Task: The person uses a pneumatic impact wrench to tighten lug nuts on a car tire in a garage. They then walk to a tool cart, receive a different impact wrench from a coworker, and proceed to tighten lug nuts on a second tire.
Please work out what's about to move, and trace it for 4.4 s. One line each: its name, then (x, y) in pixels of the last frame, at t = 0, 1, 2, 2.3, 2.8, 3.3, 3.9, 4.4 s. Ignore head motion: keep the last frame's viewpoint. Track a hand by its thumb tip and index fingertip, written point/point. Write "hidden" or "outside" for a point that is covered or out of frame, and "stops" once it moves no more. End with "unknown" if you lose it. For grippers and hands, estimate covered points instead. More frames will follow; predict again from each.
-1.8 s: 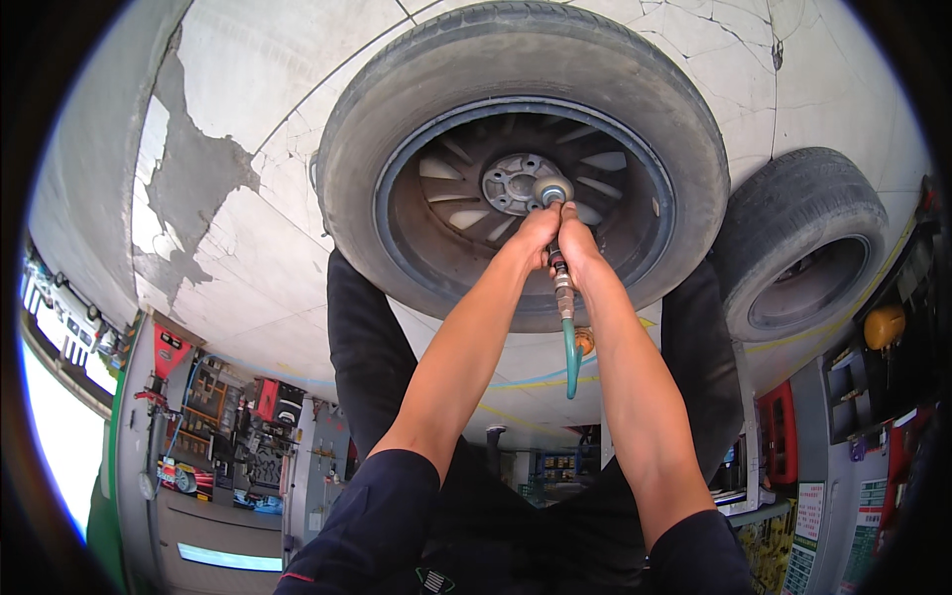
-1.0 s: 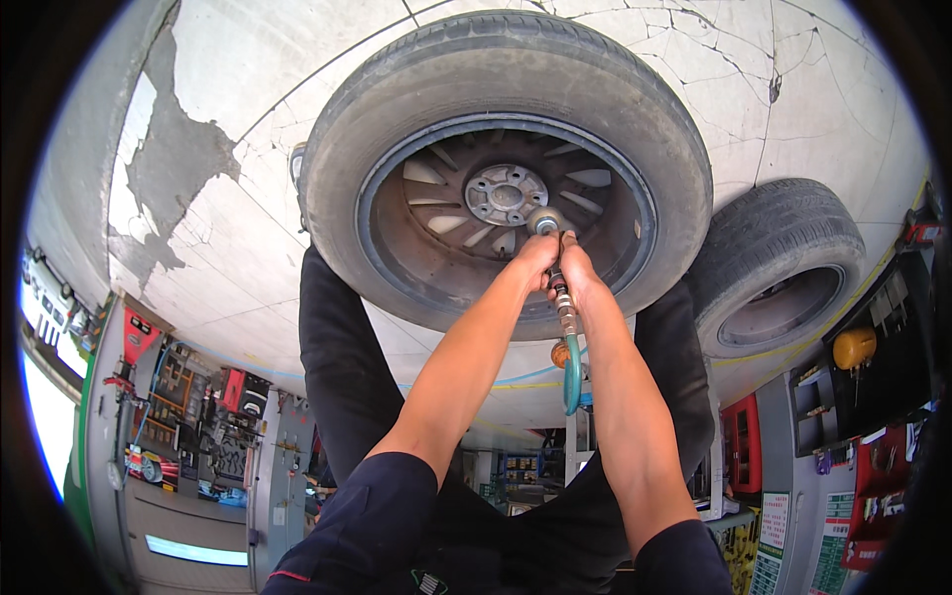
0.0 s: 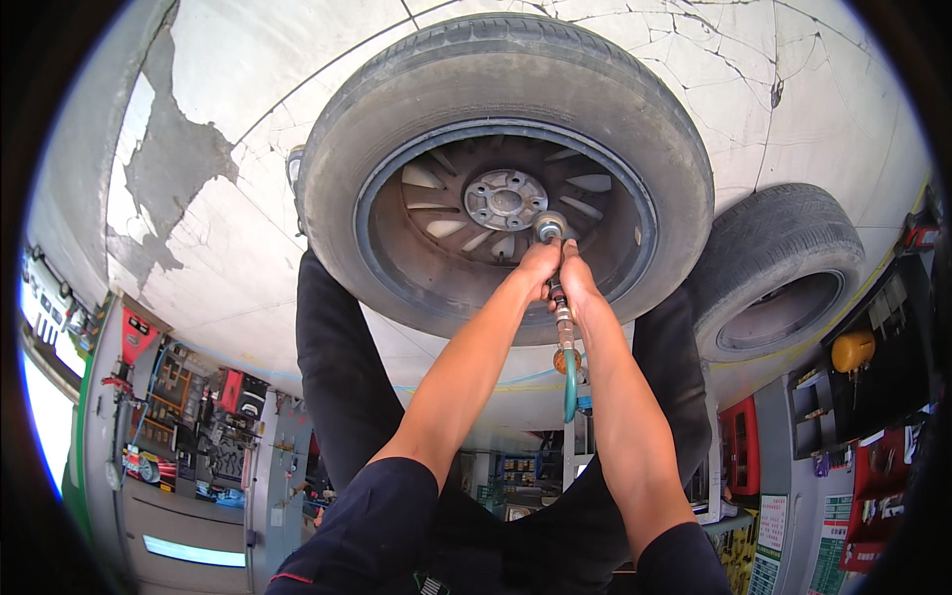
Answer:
pneumatic tool with round brush head and green hose: (555, 265) (546, 265) (532, 268) (518, 259) (530, 273) (534, 276) (532, 274) (550, 274)
left hand: (558, 232)/(567, 255) (554, 234)/(562, 254) (537, 241)/(544, 261) (521, 230)/(530, 253) (535, 241)/(540, 262) (540, 249)/(547, 270) (536, 243)/(543, 265) (563, 244)/(566, 264)
right hand: (569, 239)/(545, 265) (565, 241)/(536, 264) (549, 244)/(523, 271) (533, 238)/(507, 264) (546, 248)/(520, 274) (551, 253)/(525, 277) (545, 247)/(520, 271) (569, 245)/(539, 277)

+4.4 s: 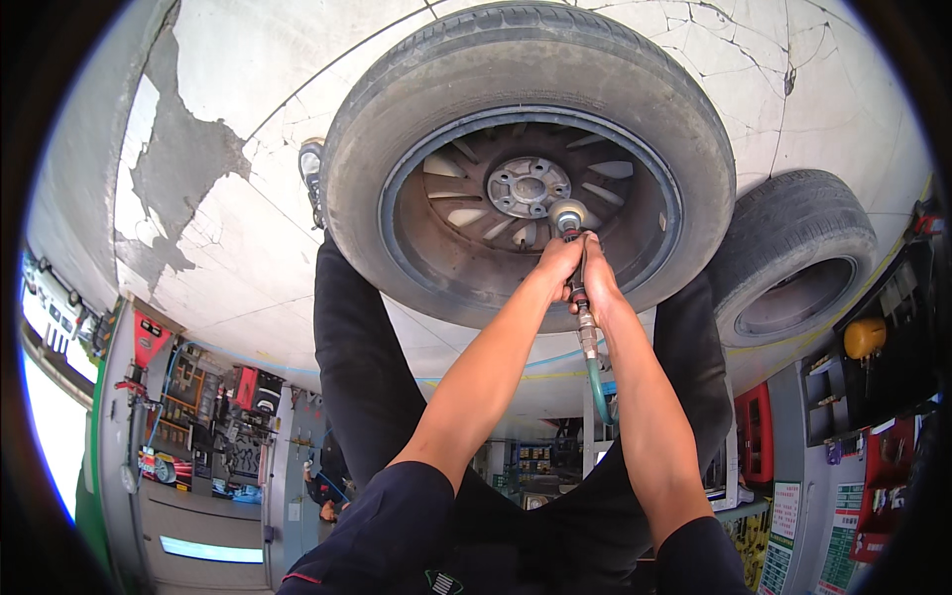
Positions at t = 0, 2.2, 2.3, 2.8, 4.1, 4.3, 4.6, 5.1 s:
pneumatic tool with round brush head and green hose: (574, 260) (581, 227) (576, 232) (583, 227) (549, 225) (564, 223) (566, 222) (546, 232)
left hand: (585, 230)/(589, 250) (589, 194)/(596, 213) (583, 199)/(591, 216) (592, 197)/(598, 213) (556, 190)/(564, 212) (570, 187)/(581, 206) (576, 184)/(585, 203) (549, 197)/(559, 216)
right hand: (593, 231)/(563, 263) (590, 195)/(568, 227) (587, 203)/(565, 235) (592, 195)/(570, 228) (559, 188)/(534, 227) (575, 188)/(552, 223) (577, 185)/(555, 219) (550, 197)/(531, 232)

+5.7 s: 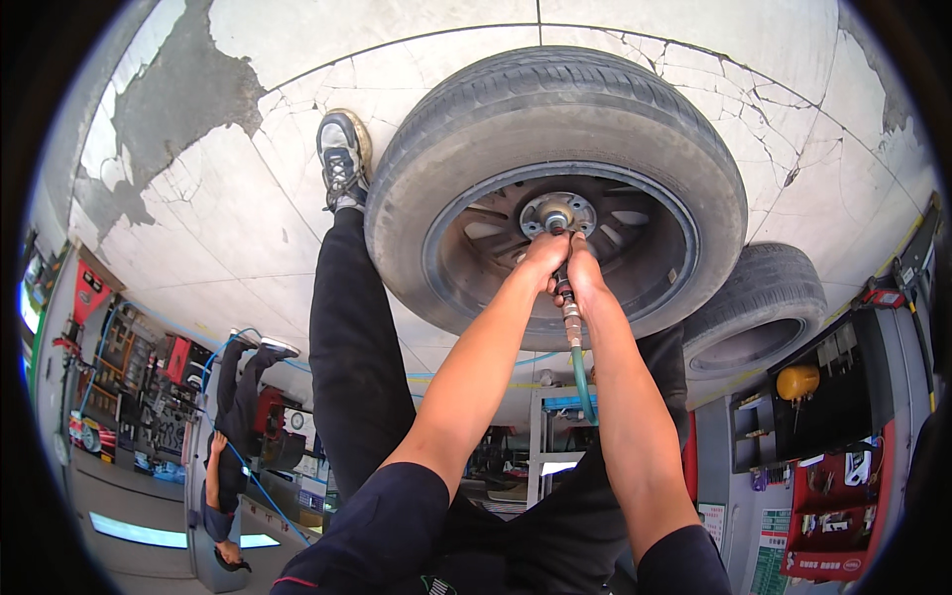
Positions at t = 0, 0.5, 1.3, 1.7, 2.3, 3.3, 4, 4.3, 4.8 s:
pneumatic tool with round brush head and green hose: (562, 262) (552, 245) (510, 263) (504, 249) (501, 252) (516, 267) (517, 275) (534, 280) (526, 276)
left hand: (568, 229)/(571, 248) (566, 214)/(567, 233) (516, 232)/(526, 247) (519, 211)/(519, 233) (515, 217)/(516, 237) (528, 238)/(530, 255) (531, 245)/(532, 258) (547, 253)/(550, 269) (536, 247)/(537, 264)
right hand: (573, 231)/(548, 258) (570, 214)/(542, 245) (531, 234)/(502, 270) (537, 220)/(502, 244) (531, 225)/(499, 250) (541, 243)/(513, 269) (544, 252)/(511, 273) (557, 257)/(529, 282) (549, 251)/(520, 277)

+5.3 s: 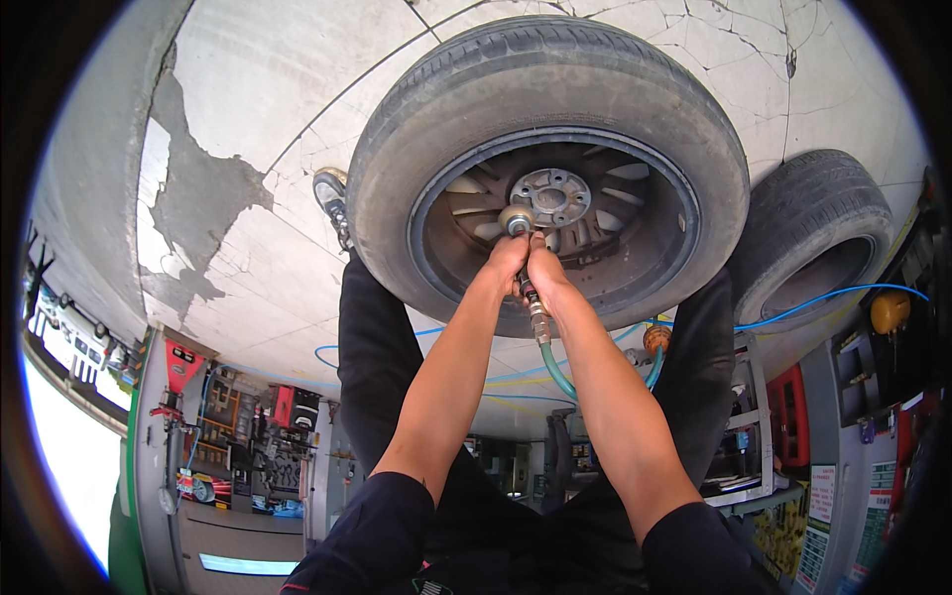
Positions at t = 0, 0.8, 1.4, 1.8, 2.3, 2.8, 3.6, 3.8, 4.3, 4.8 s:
pneumatic tool with round brush head and green hose: (524, 263) (554, 263) (561, 265) (549, 268) (555, 270) (547, 269) (561, 268) (559, 250) (559, 264) (561, 268)
left hand: (529, 230)/(536, 244) (561, 233)/(566, 246) (567, 237)/(572, 252) (558, 239)/(563, 252) (564, 239)/(568, 254) (554, 238)/(559, 253) (571, 238)/(577, 249) (569, 221)/(576, 236) (568, 230)/(572, 245) (568, 239)/(573, 255)
right hand: (536, 232)/(513, 265) (567, 232)/(544, 263) (576, 236)/(552, 268) (563, 238)/(541, 270) (570, 240)/(548, 271) (560, 239)/(539, 271) (574, 240)/(553, 271) (574, 223)/(550, 255) (574, 232)/(552, 266) (573, 241)/(553, 269)

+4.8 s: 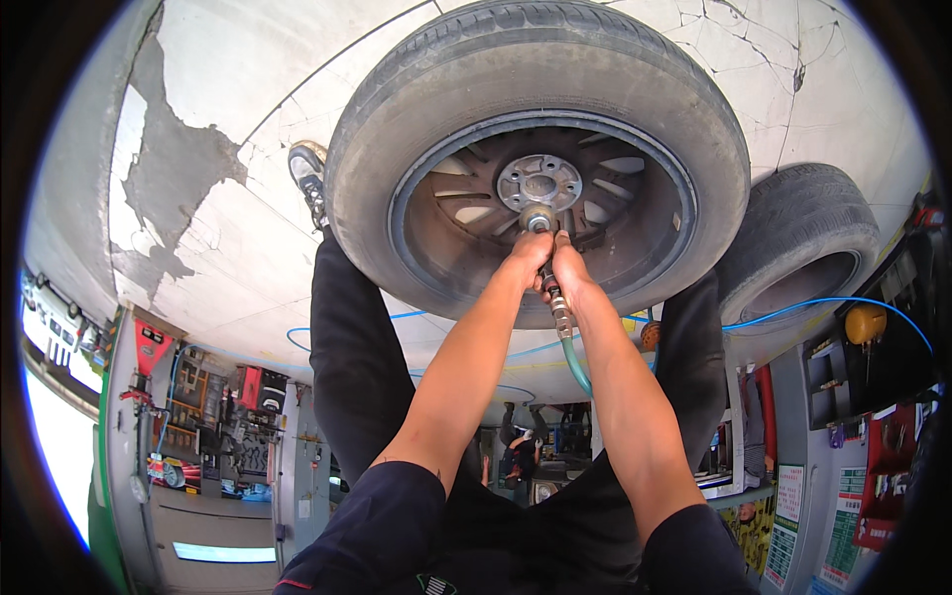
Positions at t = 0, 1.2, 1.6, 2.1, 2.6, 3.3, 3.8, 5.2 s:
pneumatic tool with round brush head and green hose: (546, 260) (547, 262) (538, 263) (536, 258) (513, 273) (535, 267) (527, 264) (574, 209)
left hand: (554, 231)/(558, 248) (560, 230)/(562, 246) (547, 230)/(551, 246) (543, 223)/(550, 239) (522, 242)/(527, 258) (545, 236)/(550, 251) (538, 232)/(542, 246) (582, 174)/(588, 192)
right hand: (560, 233)/(538, 261) (565, 234)/(538, 262) (555, 234)/(529, 266) (551, 226)/(526, 258) (530, 240)/(506, 273) (549, 238)/(525, 270) (543, 234)/(518, 269) (587, 172)/(560, 203)

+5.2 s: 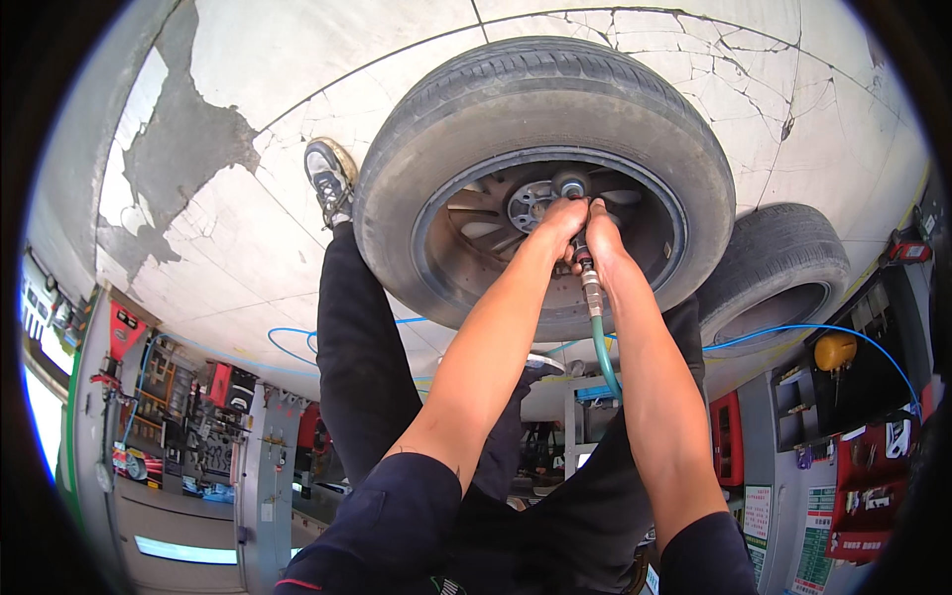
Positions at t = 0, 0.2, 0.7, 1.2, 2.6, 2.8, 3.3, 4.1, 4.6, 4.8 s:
pneumatic tool with round brush head and green hose: (579, 231) (546, 245) (535, 240) (563, 244) (597, 248) (590, 251) (619, 243) (610, 249) (602, 252) (591, 287)
left hand: (588, 199)/(592, 216) (554, 211)/(561, 227) (543, 202)/(551, 218) (568, 210)/(575, 226) (599, 224)/(605, 237) (598, 227)/(602, 242) (624, 214)/(629, 234) (616, 221)/(620, 235) (614, 234)/(617, 247) (601, 264)/(603, 278)
right hand: (595, 199)/(567, 224) (561, 212)/(537, 244) (549, 205)/(526, 237) (574, 212)/(551, 240) (604, 223)/(583, 252) (603, 228)/(580, 256) (633, 217)/(608, 242) (621, 219)/(599, 246) (615, 230)/(593, 258) (603, 259)/(581, 288)

